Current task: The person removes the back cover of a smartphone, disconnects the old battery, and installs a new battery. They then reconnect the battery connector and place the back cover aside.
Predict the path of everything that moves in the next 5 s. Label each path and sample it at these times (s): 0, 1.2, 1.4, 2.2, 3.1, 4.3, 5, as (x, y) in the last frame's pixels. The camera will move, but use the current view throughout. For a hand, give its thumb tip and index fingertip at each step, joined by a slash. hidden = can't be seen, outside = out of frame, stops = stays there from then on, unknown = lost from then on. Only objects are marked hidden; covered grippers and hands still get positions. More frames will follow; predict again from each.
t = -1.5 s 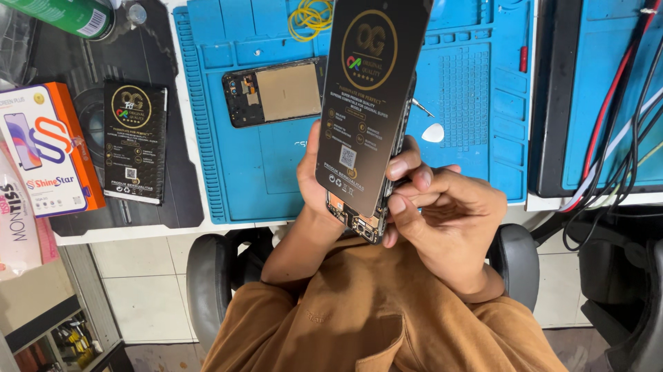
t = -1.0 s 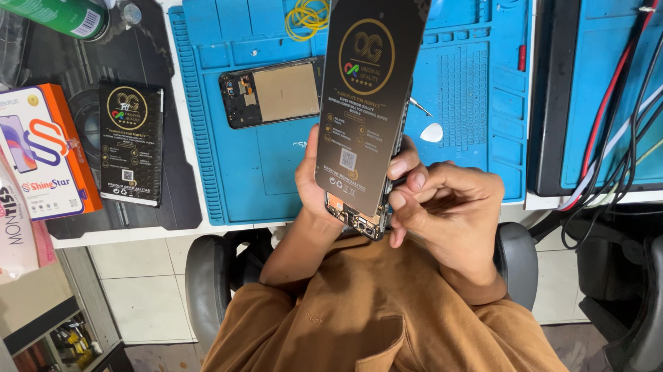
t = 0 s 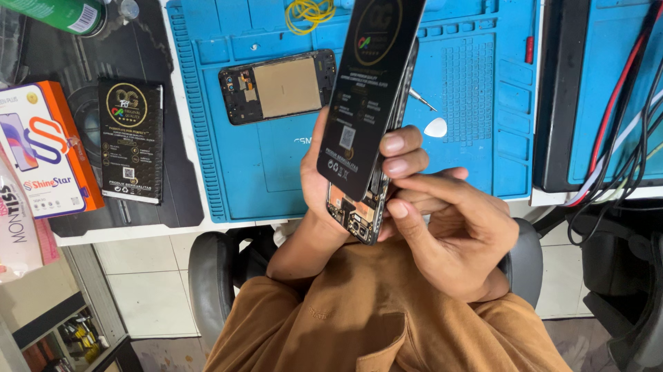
opened smartphone with black OG-printed screen panel: (368, 116) (322, 110) (329, 112) (356, 122) (359, 123) stops
silver screwdriver with red cap: (414, 95) (400, 83) (411, 75) (495, 201) (494, 184) (434, 273) (437, 271)
left hand: (329, 110)/(388, 123) (280, 124)/(349, 119) (296, 114)/(346, 115) (310, 118)/(383, 121) (311, 121)/(383, 122) (320, 125)/(390, 130) (314, 131)/(388, 130)
right hand: (396, 201)/(404, 179) (427, 100)/(425, 91) (435, 96)/(433, 87) (409, 190)/(435, 184) (420, 174)/(433, 175) (401, 235)/(423, 244) (414, 243)/(421, 231)

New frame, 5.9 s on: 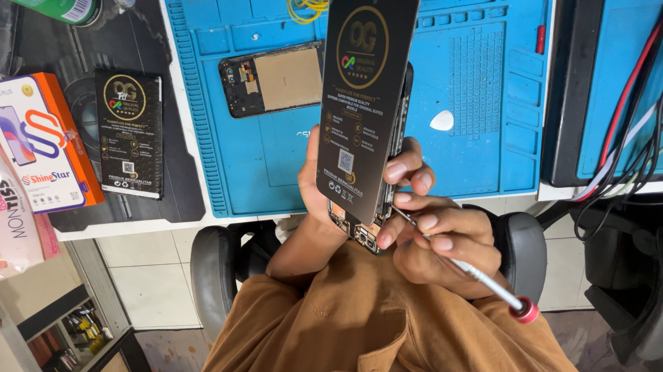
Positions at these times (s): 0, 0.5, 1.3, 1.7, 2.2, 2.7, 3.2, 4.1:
silver screwdriver with red cap: (463, 265) (473, 229) (474, 250) (472, 251) (473, 251) (470, 252) (455, 261) (454, 251)
left hand: (318, 125)/(393, 131) (319, 121)/(387, 131) (323, 123)/(390, 137) (321, 123)/(389, 136) (322, 123)/(391, 132) (325, 121)/(392, 132) (322, 120)/(388, 116) (322, 116)/(389, 119)
right hand: (427, 227)/(435, 220) (425, 217)/(450, 215) (424, 226)/(451, 226) (421, 223)/(448, 227) (419, 225)/(448, 228) (418, 223)/(446, 226) (403, 226)/(429, 225) (406, 211)/(432, 216)

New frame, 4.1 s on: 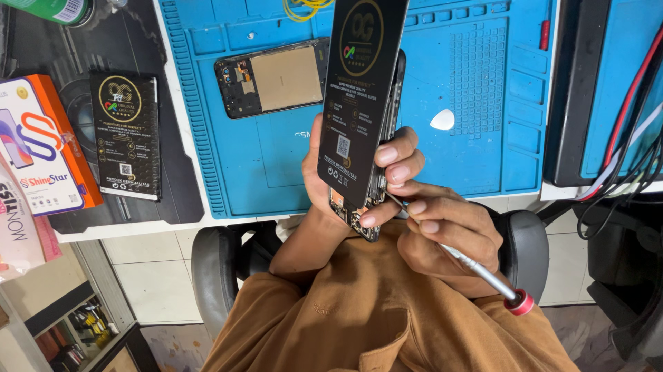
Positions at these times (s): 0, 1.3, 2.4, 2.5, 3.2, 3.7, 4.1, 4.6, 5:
right hand: (407, 213)/(434, 218) (409, 205)/(432, 211) (411, 203)/(432, 212) (411, 203)/(432, 210) (413, 202)/(435, 211) stops

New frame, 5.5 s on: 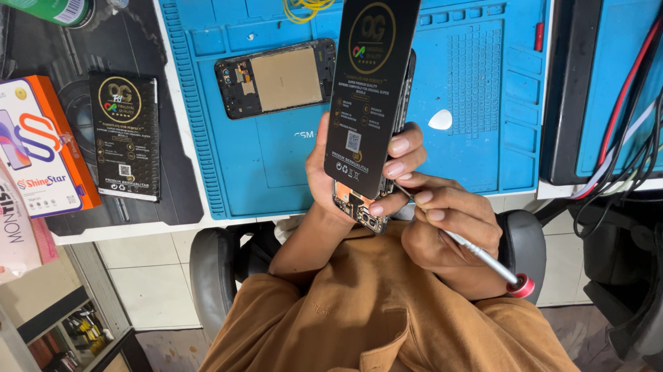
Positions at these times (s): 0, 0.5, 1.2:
opened smartphone with black OG-printed screen panel: (370, 114) (371, 112) (386, 112)
silver screwdriver with red cap: (463, 242) (467, 237) (495, 217)
left hand: (330, 113)/(392, 121) (333, 110)/(395, 120) (339, 114)/(410, 117)
right hand: (416, 198)/(444, 209) (423, 195)/(448, 205) (460, 197)/(479, 197)

